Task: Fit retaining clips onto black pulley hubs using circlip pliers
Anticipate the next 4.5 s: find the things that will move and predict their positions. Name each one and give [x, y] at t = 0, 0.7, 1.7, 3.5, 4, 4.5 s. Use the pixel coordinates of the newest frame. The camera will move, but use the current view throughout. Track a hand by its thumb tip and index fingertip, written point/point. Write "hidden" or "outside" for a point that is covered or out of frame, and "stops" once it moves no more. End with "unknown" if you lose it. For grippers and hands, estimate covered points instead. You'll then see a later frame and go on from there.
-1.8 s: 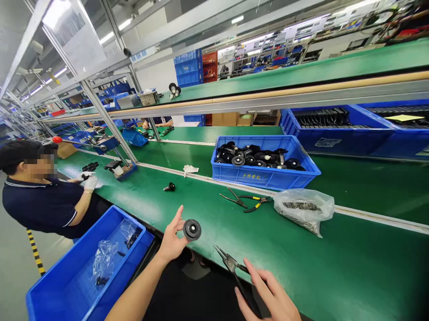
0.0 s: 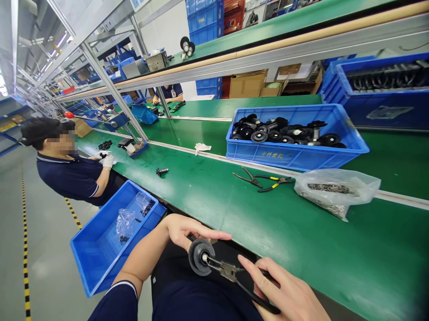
black circlip pliers: [233, 274] [235, 264] [238, 270] hidden hidden [221, 192]
black pulley with shaft: [202, 256] [207, 243] [209, 246] hidden hidden hidden
left hand: [184, 269]/[227, 236] [203, 240]/[214, 217] [206, 244]/[219, 222] [225, 209]/[227, 203] [211, 214]/[213, 212] [191, 195]/[192, 192]

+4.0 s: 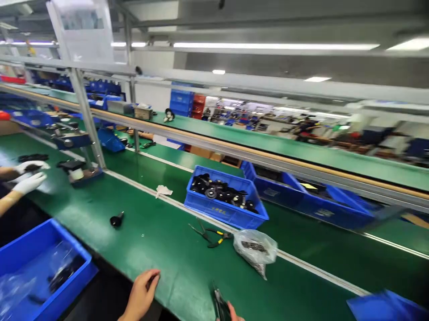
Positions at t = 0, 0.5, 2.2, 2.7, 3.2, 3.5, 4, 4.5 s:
black circlip pliers: hidden [174, 248] hidden hidden [183, 224] [182, 227] [179, 229] [179, 229]
small metal retaining clip: [143, 238] [143, 238] hidden [169, 211] [167, 217] [167, 221] stops
left hand: [159, 280]/[161, 277] [139, 250]/[142, 244] unknown

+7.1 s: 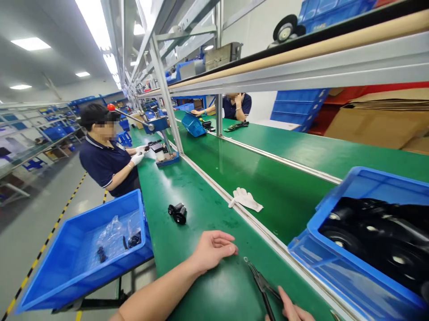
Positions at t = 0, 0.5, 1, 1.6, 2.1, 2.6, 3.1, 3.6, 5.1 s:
black pulley with shaft: [180, 216] [180, 216] [180, 216] [201, 217] [209, 229] [234, 250] [237, 253] [234, 250] [235, 256]
left hand: [239, 250]/[236, 243] [167, 212]/[174, 203] [189, 227]/[196, 213] [197, 225]/[203, 200] [213, 235]/[210, 208] [231, 253]/[230, 231] [238, 258]/[233, 227] [234, 255]/[233, 228] [232, 255]/[240, 241]

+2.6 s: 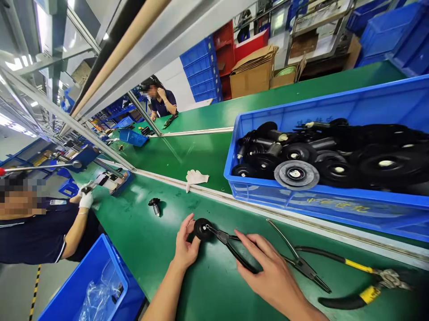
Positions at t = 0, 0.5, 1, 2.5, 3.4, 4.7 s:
black circlip pliers: [229, 243] [228, 245] [228, 245] [225, 251] stops
right hand: [244, 255]/[234, 232] [246, 256]/[233, 235] [246, 257]/[234, 235] [248, 262]/[231, 241] [245, 262]/[230, 241] [238, 263]/[229, 241]

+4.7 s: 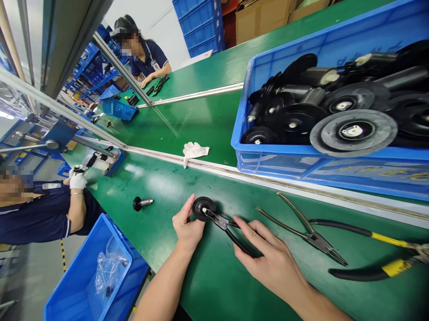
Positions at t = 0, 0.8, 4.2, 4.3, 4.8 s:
black circlip pliers: [227, 226] [227, 227] [246, 219] stops
right hand: [243, 239]/[233, 218] [243, 239]/[233, 219] [245, 239]/[243, 214] stops

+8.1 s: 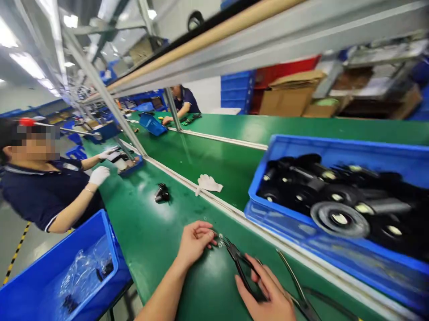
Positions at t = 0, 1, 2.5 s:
left hand: [216, 233]/[212, 230] [211, 241]/[210, 229] [162, 210]/[159, 197]

